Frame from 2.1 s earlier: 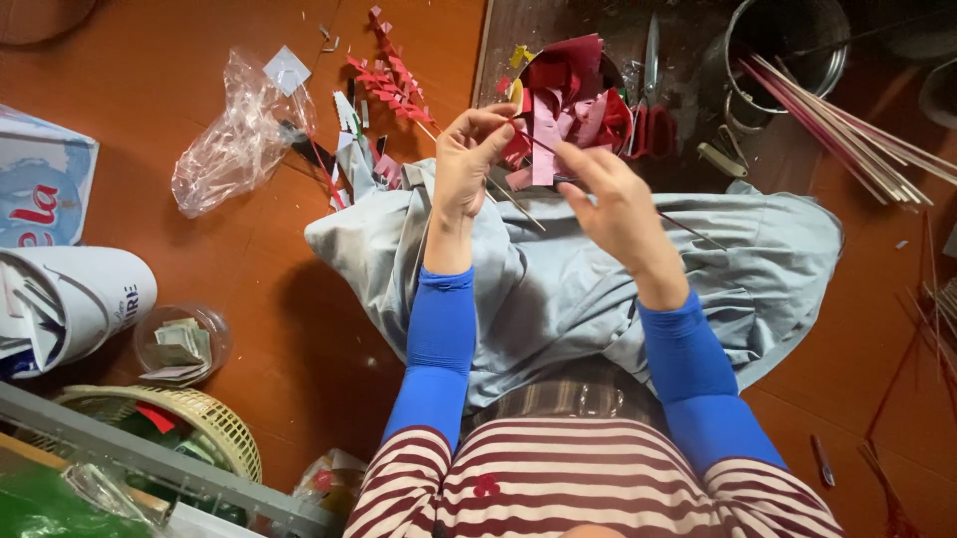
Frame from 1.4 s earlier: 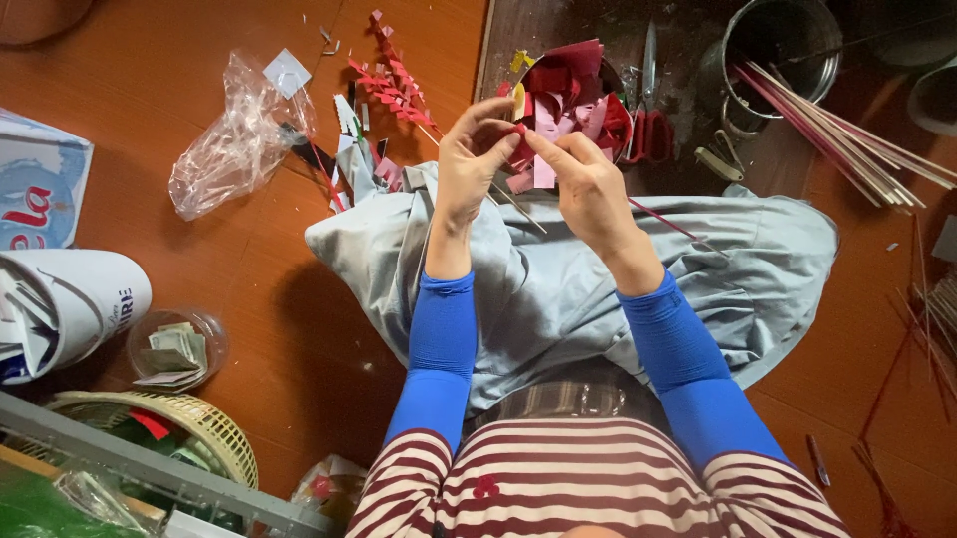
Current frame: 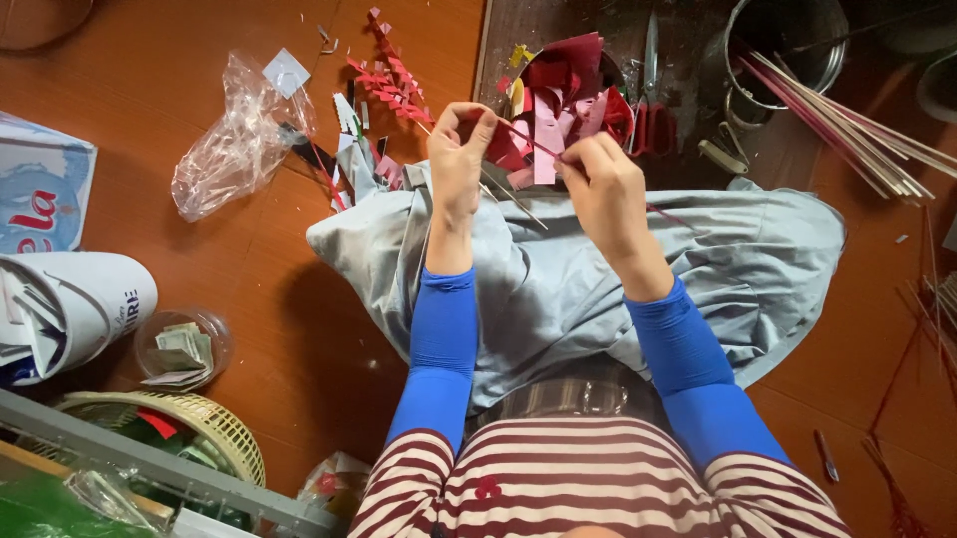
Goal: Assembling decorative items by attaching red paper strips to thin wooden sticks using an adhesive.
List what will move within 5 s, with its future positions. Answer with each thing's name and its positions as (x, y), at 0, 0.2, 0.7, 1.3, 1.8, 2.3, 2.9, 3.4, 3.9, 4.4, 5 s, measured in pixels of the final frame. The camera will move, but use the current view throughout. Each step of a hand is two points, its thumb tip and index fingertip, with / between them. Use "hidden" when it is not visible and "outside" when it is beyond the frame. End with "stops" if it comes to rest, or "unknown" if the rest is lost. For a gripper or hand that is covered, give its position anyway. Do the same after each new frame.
thin red-tinted wooden stick: (591, 173) (588, 175) (582, 176) (576, 183) (571, 178) (565, 165) (557, 163) (549, 153) (534, 141) (504, 124) (516, 157)
fringed red paper strip: (504, 146) (505, 137) (506, 136) (517, 135) (527, 143) (502, 113) (514, 118) (508, 103) (505, 99) (477, 87) (479, 98)
left hand: (493, 115)/(492, 113) (508, 125)/(496, 103) (509, 128)/(505, 115) (525, 146)/(521, 131) (539, 153)/(531, 142) (528, 139)/(523, 128) (538, 141)/(536, 130) (541, 142)/(535, 130) (528, 135)/(528, 128) (505, 137)/(505, 130) (501, 142)/(494, 135)
right hand: (557, 163)/(567, 153) (561, 166)/(568, 163) (570, 170)/(578, 166) (560, 175)/(565, 174) (562, 174)/(570, 172) (567, 173)/(577, 173) (560, 174)/(569, 172) (562, 173)/(571, 173) (562, 164)/(561, 179) (664, 94)/(665, 89) (764, 57)/(767, 43)

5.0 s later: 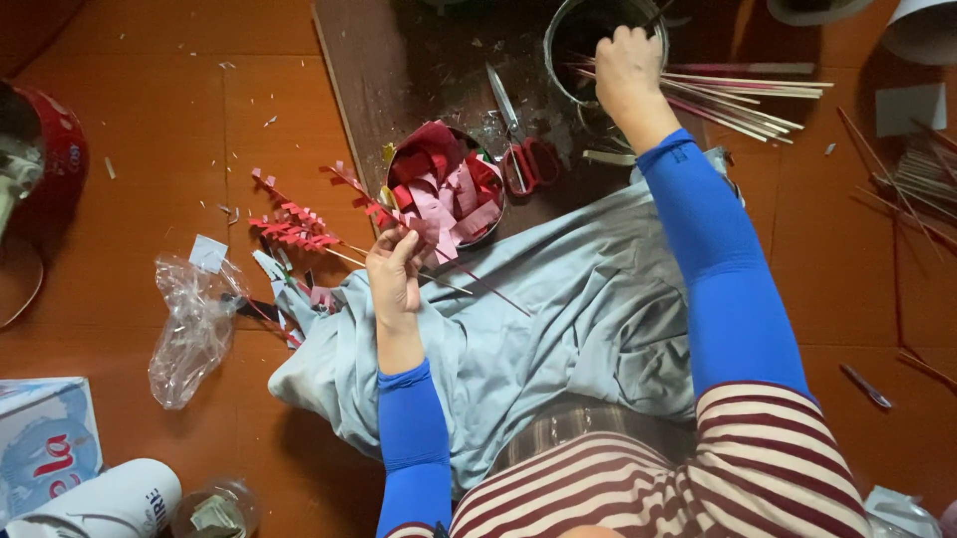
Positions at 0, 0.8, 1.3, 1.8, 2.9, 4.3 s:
thin red-tinted wooden stick: (431, 242) (419, 226) (405, 221) (408, 231) (400, 222) (348, 248)
fringed red paper strip: (377, 209) (362, 200) (363, 200) (356, 208) (358, 196) (306, 223)
thin red-tinted wooden stick: hidden (541, 247) (509, 247) (512, 262) (521, 273) (515, 241)
left hand: (412, 236)/(403, 232) (406, 224)/(400, 221) (406, 224)/(402, 225) (401, 226)/(398, 223) (411, 228)/(393, 211) (341, 241)/(328, 242)
right hand: (613, 69)/(609, 57) (504, 245)/(502, 235) (488, 242)/(484, 235) (477, 272)/(482, 260) (482, 275)/(478, 267) (468, 240)/(470, 235)

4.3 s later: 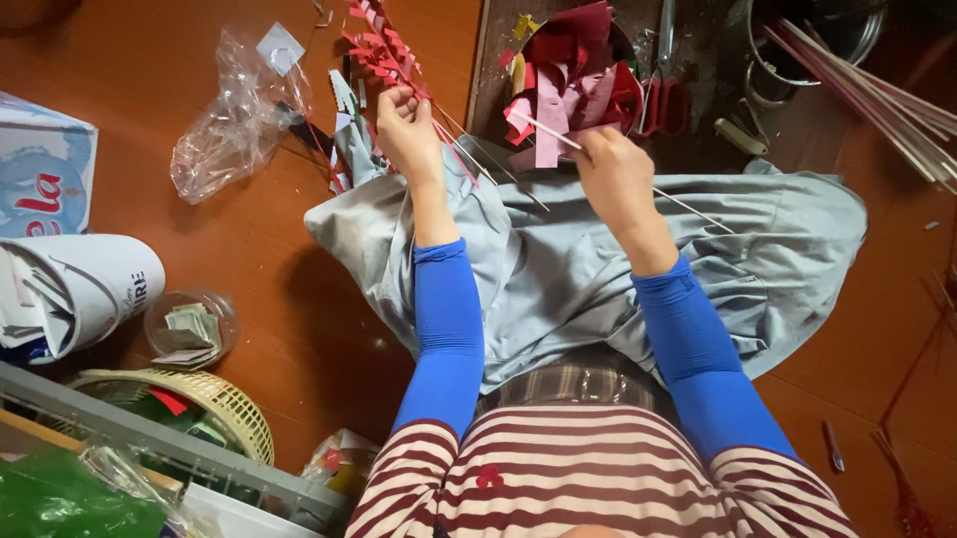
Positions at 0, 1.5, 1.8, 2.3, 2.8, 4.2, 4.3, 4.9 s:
thin red-tinted wooden stick: (624, 170) (603, 154) (613, 171) (621, 190) (634, 194) (615, 184) (615, 188) (598, 175)
fringed red paper strip: hidden (523, 117) (498, 119) (527, 139) (539, 146) (548, 161) (547, 162) (561, 156)
left hand: (424, 98)/(410, 93) (514, 114)/(515, 103) (500, 119)/(495, 111) (509, 122)/(508, 118) (526, 133)/(529, 125) (552, 139)/(554, 126) (554, 141)/(556, 128) (565, 151)/(568, 137)
right hand: (573, 150)/(577, 145) (602, 124)/(561, 108) (593, 157)/(595, 116) (578, 169)/(569, 134) (581, 177)/(568, 143) (590, 165)/(598, 161) stops

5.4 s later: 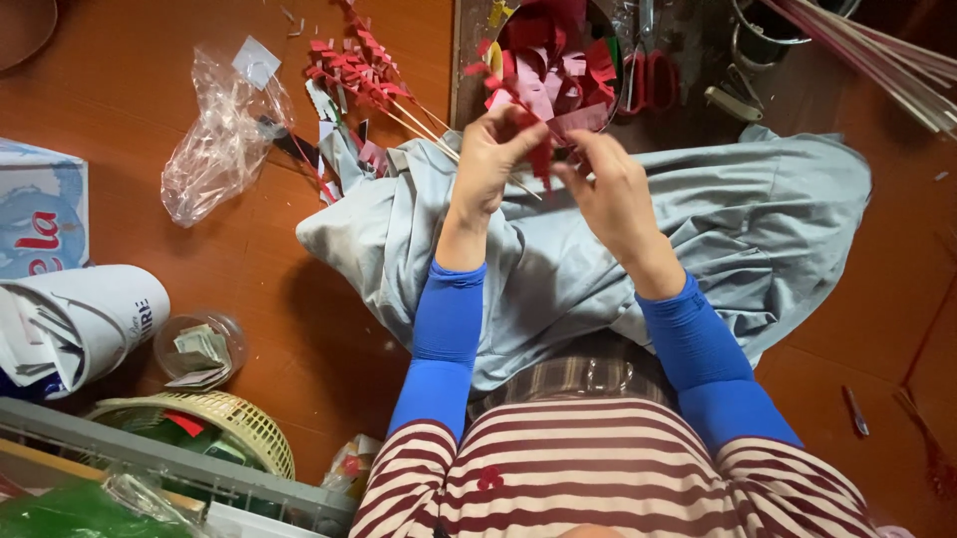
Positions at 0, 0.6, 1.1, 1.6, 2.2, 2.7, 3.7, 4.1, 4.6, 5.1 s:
thin red-tinted wooden stick: (570, 155) (567, 142) (566, 139) (553, 133) (543, 130) (528, 124) (520, 120) (514, 113) (532, 116) (526, 115)
fringed red paper strip: (531, 134) (526, 114) (526, 99) (503, 70) (495, 65) (479, 61) (471, 67) stops
thin red-tinted wooden stick: hidden hidden hidden hidden hidden hidden (858, 52) (783, 124) (640, 182) (638, 176)
left hand: (544, 133)/(537, 125) (545, 126)/(537, 105) (554, 130)/(545, 114) (549, 125)/(543, 114) (529, 120)/(527, 113) (516, 110)/(511, 106) (509, 106)/(503, 105) (507, 104)/(497, 103) (511, 101)/(503, 103) (511, 101)/(507, 102)
right hand: (563, 165)/(572, 141) (573, 159)/(581, 146) (571, 156)/(579, 149) (565, 157)/(570, 150) (562, 155)/(560, 141) (802, 46)/(807, 39) (824, 43)/(815, 38) (780, 120)/(770, 103) (630, 176)/(627, 162) (634, 167)/(627, 158)

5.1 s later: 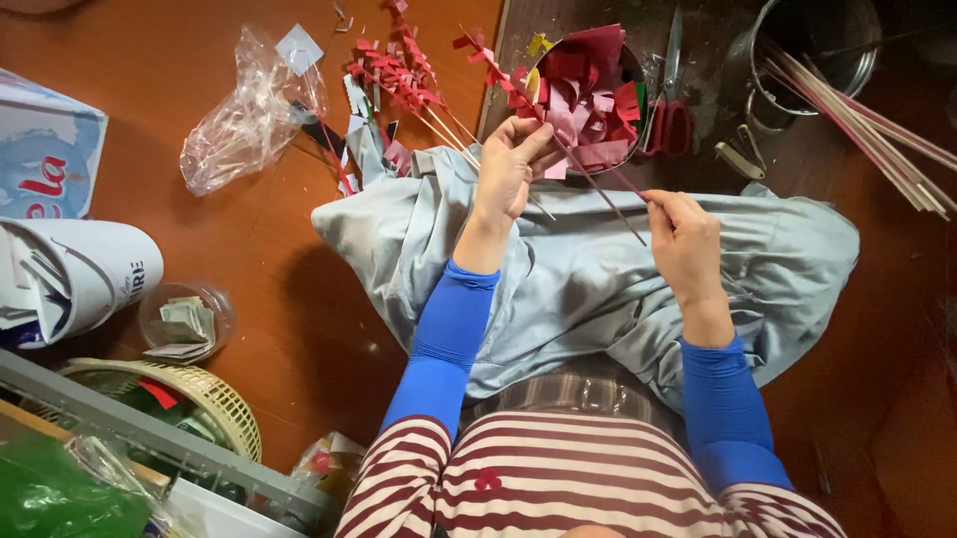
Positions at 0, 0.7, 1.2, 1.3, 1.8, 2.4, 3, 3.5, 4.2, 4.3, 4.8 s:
thin red-tinted wooden stick: (556, 140) (545, 132) (540, 122) (539, 123) (526, 109) (459, 122) hidden hidden hidden hidden hidden
fringed red paper strip: (505, 84) (494, 86) (496, 70) (495, 69) (479, 65) (406, 64) hidden hidden hidden hidden hidden
thin red-tinted wooden stick: (658, 211) (641, 218) (634, 215) (636, 216) (627, 212) (600, 178) (624, 185) (625, 190) (647, 158) (659, 147) (623, 143)
fringed pink paper strip: hidden hidden hidden hidden hidden (563, 132) (563, 132) (572, 130) (621, 100) (626, 105) (590, 142)
left hand: (544, 125)/(539, 126) (532, 120)/(525, 122) (533, 117)/(517, 100) (532, 116)/(516, 99) (518, 107)/(500, 91) (417, 99)/(397, 88) (560, 167)/(546, 171) (555, 160)/(544, 144) (552, 154)/(547, 150) (554, 153)/(546, 148) (567, 151)/(566, 116)
right hand: (655, 201)/(649, 193) (618, 209)/(630, 199) (609, 211)/(613, 195) (610, 209)/(615, 197) (607, 206)/(611, 197) (561, 159)/(564, 155) (596, 155)/(600, 154) (588, 169)/(592, 162) (636, 136)/(640, 133) (645, 138)/(648, 135) (622, 162)/(625, 155)

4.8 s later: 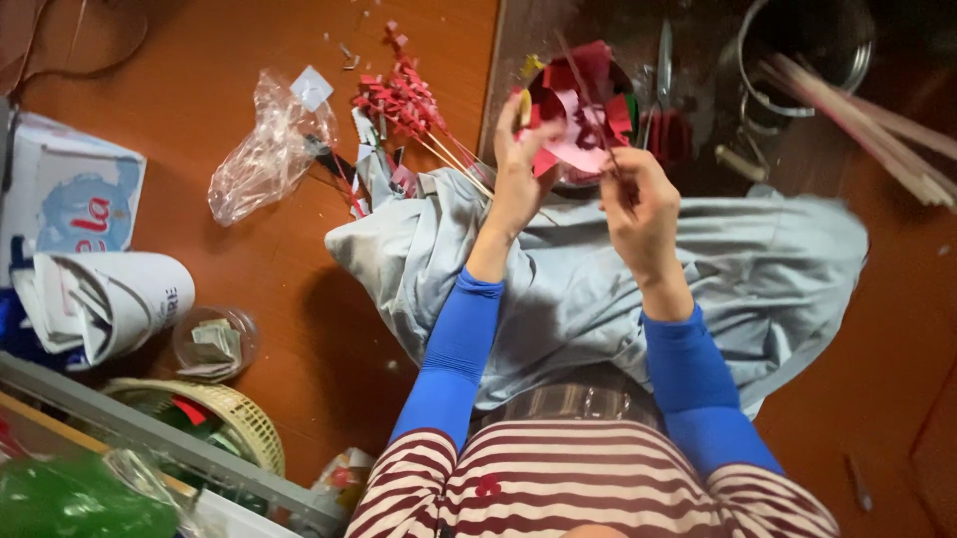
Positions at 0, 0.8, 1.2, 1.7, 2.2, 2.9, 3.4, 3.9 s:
thin red-tinted wooden stick: (609, 149) (566, 167) (572, 170) (597, 416) (578, 143) (575, 135) (583, 137) (619, 103)
fringed red paper strip: hidden hidden (547, 155) (547, 159) (558, 179) (544, 152) (543, 146) (511, 140)
left hand: (559, 160)/(555, 126) (552, 166)/(556, 154) (544, 151)/(549, 132) (524, 137)/(529, 120) (549, 162)/(558, 145) (550, 159)/(551, 137) (555, 158)/(553, 136) (517, 143)/(521, 135)
right hand: (609, 167)/(611, 160) (568, 173)/(568, 150) (568, 170)/(569, 164) (572, 471)/(571, 499) (556, 176)/(566, 158) (565, 159)/(567, 156) (560, 165)/(565, 162) (591, 124)/(597, 124)

